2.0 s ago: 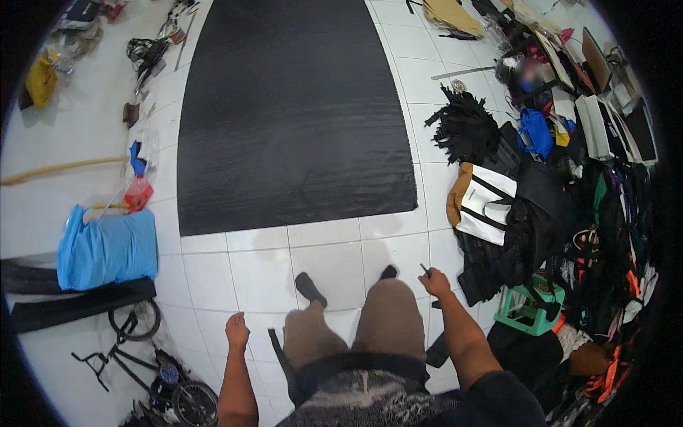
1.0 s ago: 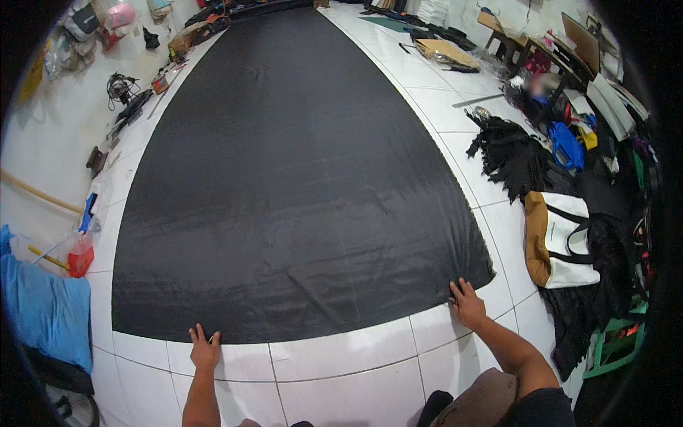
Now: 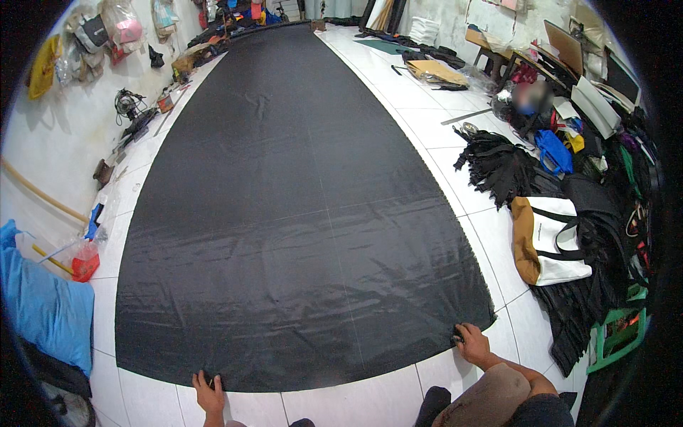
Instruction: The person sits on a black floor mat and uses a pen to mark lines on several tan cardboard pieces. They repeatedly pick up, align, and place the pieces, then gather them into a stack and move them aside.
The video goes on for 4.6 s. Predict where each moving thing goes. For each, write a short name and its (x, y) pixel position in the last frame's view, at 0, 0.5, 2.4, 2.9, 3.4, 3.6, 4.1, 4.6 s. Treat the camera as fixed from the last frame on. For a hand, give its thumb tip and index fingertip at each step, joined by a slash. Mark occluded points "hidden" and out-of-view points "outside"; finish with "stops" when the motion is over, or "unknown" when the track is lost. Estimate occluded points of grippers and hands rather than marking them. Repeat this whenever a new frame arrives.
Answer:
large black fabric sheet: (297, 208) (297, 209) (302, 209) (289, 211) (277, 205) (275, 201) (273, 204) (285, 170)
black pen: (457, 338) (458, 329) (474, 320) (478, 327) (478, 325) (480, 322) (476, 324) (515, 315)
small thin silver tool: (211, 383) (208, 382) hidden hidden hidden hidden hidden (189, 394)
left hand: (219, 380)/(198, 373) (216, 378)/(191, 375) (207, 375)/(185, 371) (211, 377)/(188, 372) (214, 378)/(188, 376) (211, 378)/(188, 380) (222, 384)/(193, 376) (196, 388)/(191, 387)
right hand: (458, 344)/(459, 327) (456, 334)/(465, 318) (471, 324)/(480, 318) (474, 332)/(484, 317) (475, 331)/(486, 318) (474, 328)/(485, 315) (468, 329)/(482, 311) (524, 289)/(517, 289)

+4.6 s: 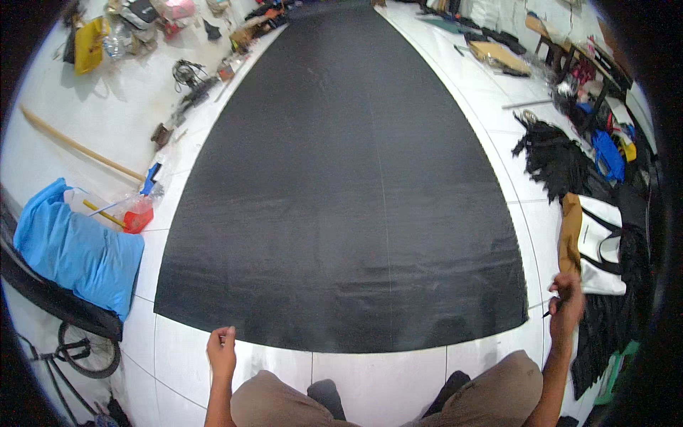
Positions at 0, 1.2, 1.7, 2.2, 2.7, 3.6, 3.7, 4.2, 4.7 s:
black pen: (551, 311) (521, 413) (445, 42) outside outside (368, 1) (356, 11) (361, 8) (328, 1)
small thin silver tool: (223, 338) hidden hidden hidden (197, 67) (242, 49) (231, 38) (246, 41) (245, 36)
left hand: (231, 332)/(226, 332) outside (119, 331)/(122, 327) (182, 150)/(184, 160) (216, 58)/(212, 70) (246, 44)/(241, 53) (241, 33)/(237, 40) (249, 37)/(244, 44) (249, 32)/(247, 38)
right hand: (564, 285)/(557, 284) outside/(521, 412) (554, 332)/(552, 323) outside (446, 87)/(456, 97) (366, 1)/(369, 4) (357, 8)/(361, 10) (357, 9)/(360, 12) (325, 2)/(328, 3)

